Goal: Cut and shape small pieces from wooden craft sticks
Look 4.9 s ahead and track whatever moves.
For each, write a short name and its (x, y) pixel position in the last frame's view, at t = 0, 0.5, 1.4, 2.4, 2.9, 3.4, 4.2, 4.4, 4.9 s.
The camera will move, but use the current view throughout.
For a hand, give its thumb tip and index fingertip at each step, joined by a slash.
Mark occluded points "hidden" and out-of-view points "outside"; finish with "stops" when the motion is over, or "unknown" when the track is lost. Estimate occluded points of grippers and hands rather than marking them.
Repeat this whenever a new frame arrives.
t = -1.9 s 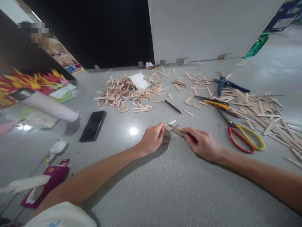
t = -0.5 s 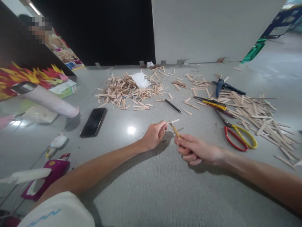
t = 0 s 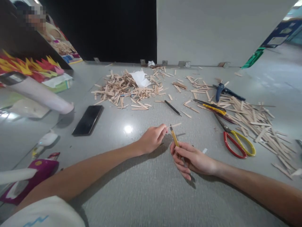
yellow craft knife: (176, 139) (179, 136) (180, 131) (175, 135) stops
thin wooden craft stick: (174, 126) (173, 123) (172, 118) (173, 120) stops
right hand: (173, 147)/(172, 153) (177, 142)/(173, 136) (177, 135)/(176, 139) (170, 140)/(175, 146) (174, 142)/(174, 148) stops

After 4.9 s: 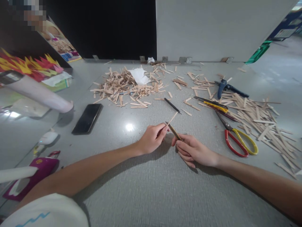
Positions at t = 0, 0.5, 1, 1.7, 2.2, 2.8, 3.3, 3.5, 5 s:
yellow craft knife: (176, 133) (178, 130) (178, 130) (180, 125) (242, 96) (186, 125) (188, 127) stops
thin wooden craft stick: (172, 119) (171, 125) (171, 126) (169, 125) (167, 124) (169, 123) (177, 143) (178, 144) hidden
left hand: (168, 127)/(167, 135) (170, 127)/(164, 137) (169, 129)/(162, 139) (168, 126)/(161, 136) (166, 124)/(159, 135) (164, 127)/(167, 130) (176, 144)/(166, 155) (177, 148)/(167, 158) (174, 138)/(177, 133)
right hand: (173, 142)/(173, 148) (182, 134)/(176, 128) (190, 133)/(179, 130) (193, 127)/(187, 129) (236, 99)/(231, 99) (188, 123)/(186, 122) (178, 136)/(179, 149) (179, 141)/(182, 152) unknown

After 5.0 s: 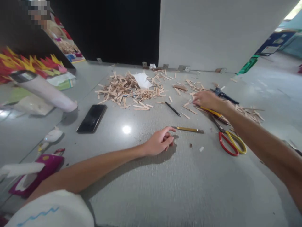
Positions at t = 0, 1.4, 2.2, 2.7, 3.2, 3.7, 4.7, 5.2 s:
yellow craft knife: (188, 129) (188, 129) (192, 117) (203, 117) stops
flat wooden craft stick: (185, 115) (186, 118) (175, 138) (172, 135) (174, 134) (171, 135) stops
black pencil: (173, 109) (173, 109) (173, 109) (184, 118) (199, 120) (192, 129) (190, 130) (190, 130)
left hand: (175, 141)/(178, 137) (162, 134)/(166, 129) (168, 140)/(166, 142) (171, 149)/(172, 145) (171, 152)/(174, 146) (171, 153)/(174, 146) (172, 152)/(172, 148) (172, 152)/(172, 148)

